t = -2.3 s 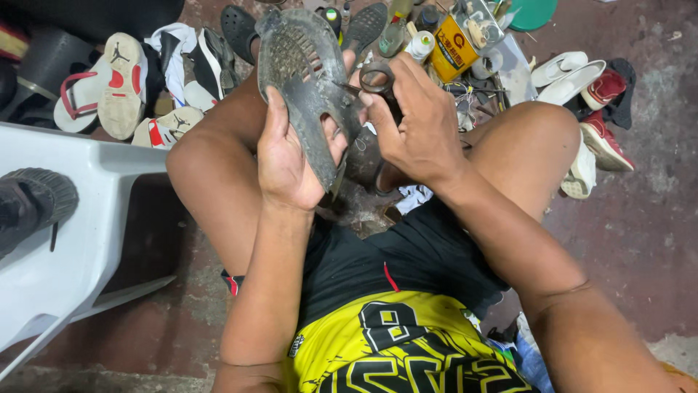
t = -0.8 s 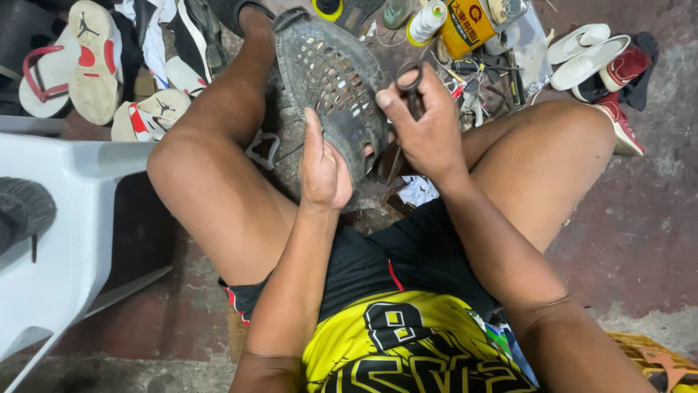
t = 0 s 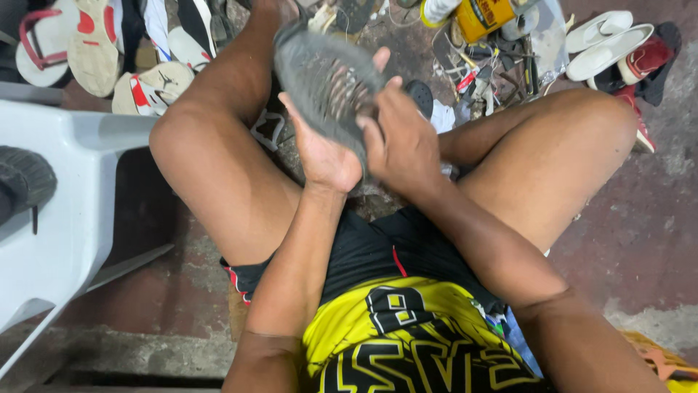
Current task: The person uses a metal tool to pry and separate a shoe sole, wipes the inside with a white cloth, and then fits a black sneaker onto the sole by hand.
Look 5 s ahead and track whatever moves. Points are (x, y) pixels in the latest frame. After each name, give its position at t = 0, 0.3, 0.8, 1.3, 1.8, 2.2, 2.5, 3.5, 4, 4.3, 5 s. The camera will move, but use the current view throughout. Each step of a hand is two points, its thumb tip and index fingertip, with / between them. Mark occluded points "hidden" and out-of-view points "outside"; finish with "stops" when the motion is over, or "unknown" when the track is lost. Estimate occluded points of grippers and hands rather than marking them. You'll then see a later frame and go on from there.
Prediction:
dark grey perforated shoe sole: (329, 90) (313, 105) (297, 108) (298, 105) (299, 103) (292, 105) (300, 106) (344, 118) (347, 117) (371, 121) (493, 177)
large dark metal scissors: (376, 115) (359, 117) (347, 136) (347, 146) (360, 135) (352, 149) (349, 159) (363, 86) (359, 85) (423, 83) (639, 162)
left hand: (287, 94)/(333, 52) (246, 118)/(322, 39) (229, 109)/(300, 34) (229, 108)/(298, 28) (227, 110)/(292, 35) (224, 112)/(276, 33) (235, 105)/(275, 37) (309, 105)/(336, 67) (316, 102)/(350, 64) (320, 103)/(366, 69) (513, 140)/(484, 148)
right hand: (363, 123)/(370, 103) (352, 127)/(361, 103) (346, 151)/(349, 130) (345, 160)/(348, 133) (353, 147)/(360, 130) (347, 150)/(354, 138) (342, 169)/(348, 150) (361, 98)/(372, 80) (360, 100)/(369, 83) (400, 79)/(413, 77) (605, 153)/(622, 151)

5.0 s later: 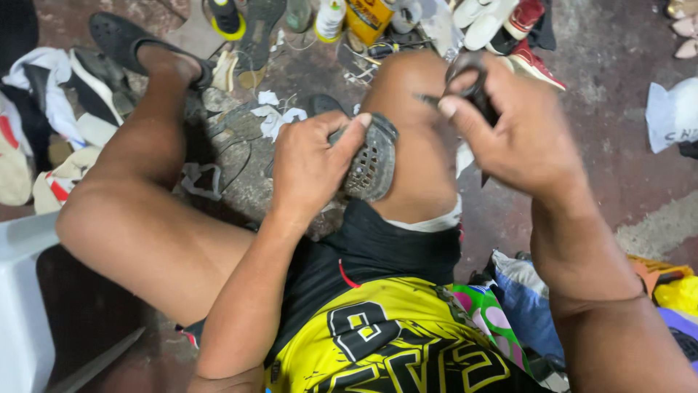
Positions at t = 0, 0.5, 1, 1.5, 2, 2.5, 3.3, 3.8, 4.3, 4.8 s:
dark grey perforated shoe sole: (369, 158) (388, 142) (383, 143) (388, 135) (390, 137) (390, 137) (389, 139) (388, 138) (393, 134) (394, 139)
large dark metal scissors: (476, 100) (432, 129) (427, 136) (427, 130) (418, 129) (426, 130) (428, 128) (419, 122) (422, 110) (431, 114)
left hand: (367, 119)/(352, 134) (397, 97)/(357, 119) (389, 99)/(351, 121) (388, 94)/(355, 123) (385, 88)/(357, 120) (386, 92)/(359, 122) (383, 92)/(357, 123) (372, 94)/(360, 113) (380, 111)/(366, 112) (381, 113)/(368, 118)
right hand: (446, 103)/(460, 95) (423, 135)/(431, 122) (425, 146)/(434, 130) (426, 143)/(435, 123) (421, 145)/(421, 117) (422, 140)/(429, 126) (426, 141)/(432, 126) (417, 130)/(425, 113) (417, 121)/(429, 105) (420, 122)/(435, 105)

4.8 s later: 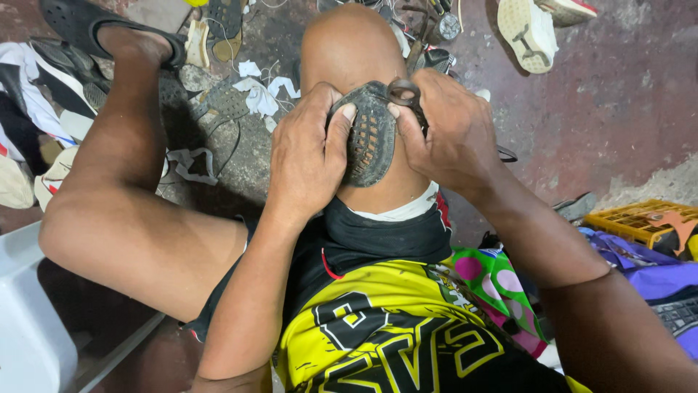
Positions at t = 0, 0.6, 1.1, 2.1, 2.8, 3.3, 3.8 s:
dark grey perforated shoe sole: (368, 135) (363, 134) (362, 131) (366, 135) (360, 137) (354, 139) (353, 138)
large dark metal scissors: (408, 100) (387, 98) (384, 90) (410, 100) (394, 90) (387, 95) (375, 97)
right hand: (398, 110)/(412, 90) (382, 107)/(397, 93) (382, 100)/(395, 85) (395, 109)/(407, 95) (383, 102)/(396, 86) (373, 107)/(389, 91) (367, 111)/(386, 94)

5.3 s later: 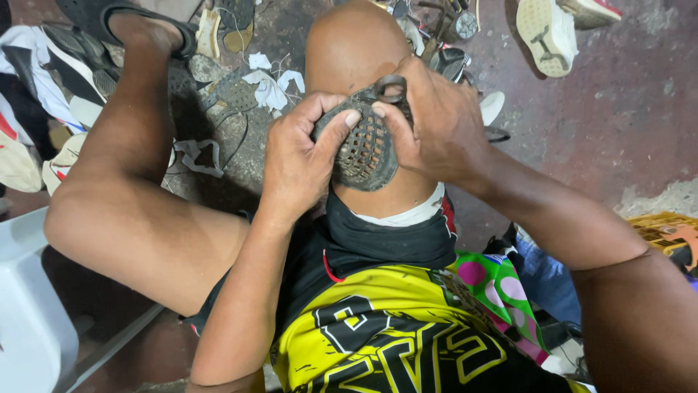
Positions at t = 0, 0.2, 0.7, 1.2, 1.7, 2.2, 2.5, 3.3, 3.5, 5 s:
large dark metal scissors: (397, 96) (383, 96) (384, 97) (381, 102) (378, 103) (382, 108) (406, 103) (410, 107) (403, 107) (416, 104)
left hand: (352, 114)/(348, 108) (349, 116)/(345, 110) (348, 116)/(343, 110) (348, 115)/(343, 111) (348, 116)/(342, 112) (348, 117)/(343, 113) (344, 114)/(336, 90) (351, 113)/(335, 102) (358, 118)/(335, 97) (372, 126)/(354, 96)
right hand: (379, 107)/(397, 85) (376, 111)/(395, 94) (373, 108)/(394, 93) (376, 116)/(392, 94) (374, 117)/(390, 93) (379, 121)/(392, 97) (391, 111)/(402, 92) (394, 120)/(406, 99) (398, 116)/(403, 97) (413, 115)/(423, 102)

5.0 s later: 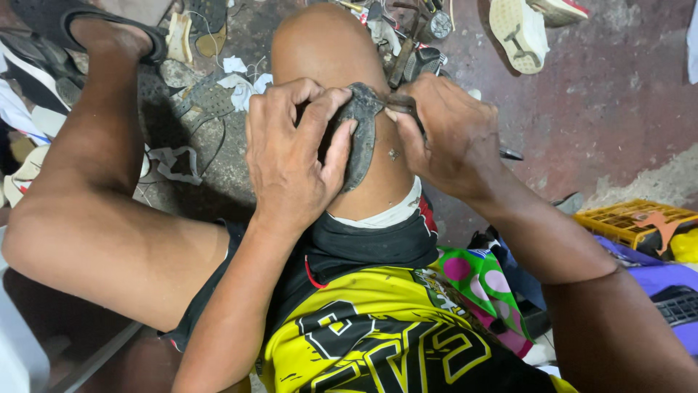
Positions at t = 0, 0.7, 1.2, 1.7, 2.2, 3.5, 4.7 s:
dark grey perforated shoe sole: (356, 133) (349, 131) (347, 127) (303, 148) (255, 173) (219, 187) (212, 148)
large dark metal scissors: (401, 105) (406, 106) (408, 100) (473, 96) (259, 117) (257, 126) (256, 86)
left hand: (358, 127)/(339, 97) (366, 145)/(339, 92) (365, 144)/(339, 93) (283, 103)/(280, 122) (203, 134)/(224, 144) (225, 136)/(227, 149) (172, 85)/(177, 119)
right hand: (398, 116)/(408, 103) (413, 118)/(421, 106) (413, 111)/(422, 96) (429, 104)/(457, 93) (257, 138)/(254, 108) (252, 165)/(253, 128) (230, 111)/(241, 77)

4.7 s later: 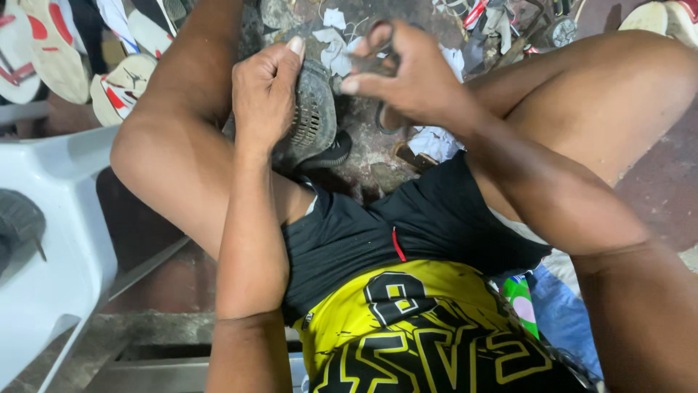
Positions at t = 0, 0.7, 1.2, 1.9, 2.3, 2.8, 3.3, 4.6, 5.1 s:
dark grey perforated shoe sole: (309, 115) (310, 50) (301, 39) (327, 10) (335, 12) (326, 67) (326, 50) outside outside
large dark metal scissors: (380, 68) (387, 53) (371, 64) (389, 55) (394, 47) (418, 56) (590, 186) hidden hidden
left hand: (297, 43)/(285, 76) (274, 39)/(297, 50) (287, 50)/(297, 34) (329, 60)/(329, 59) (317, 47)/(327, 65) (285, 42)/(296, 57) (282, 28)/(300, 37) (333, 16)/(333, 14) outside/(318, 6)
right hand: (346, 85)/(367, 54) (354, 18)/(367, 6) (341, 50)/(348, 32) (367, 10)/(371, 8) (368, 1)/(377, 9) outside (565, 159)/(552, 148) (453, 133)/(450, 139) (451, 109)/(451, 117)

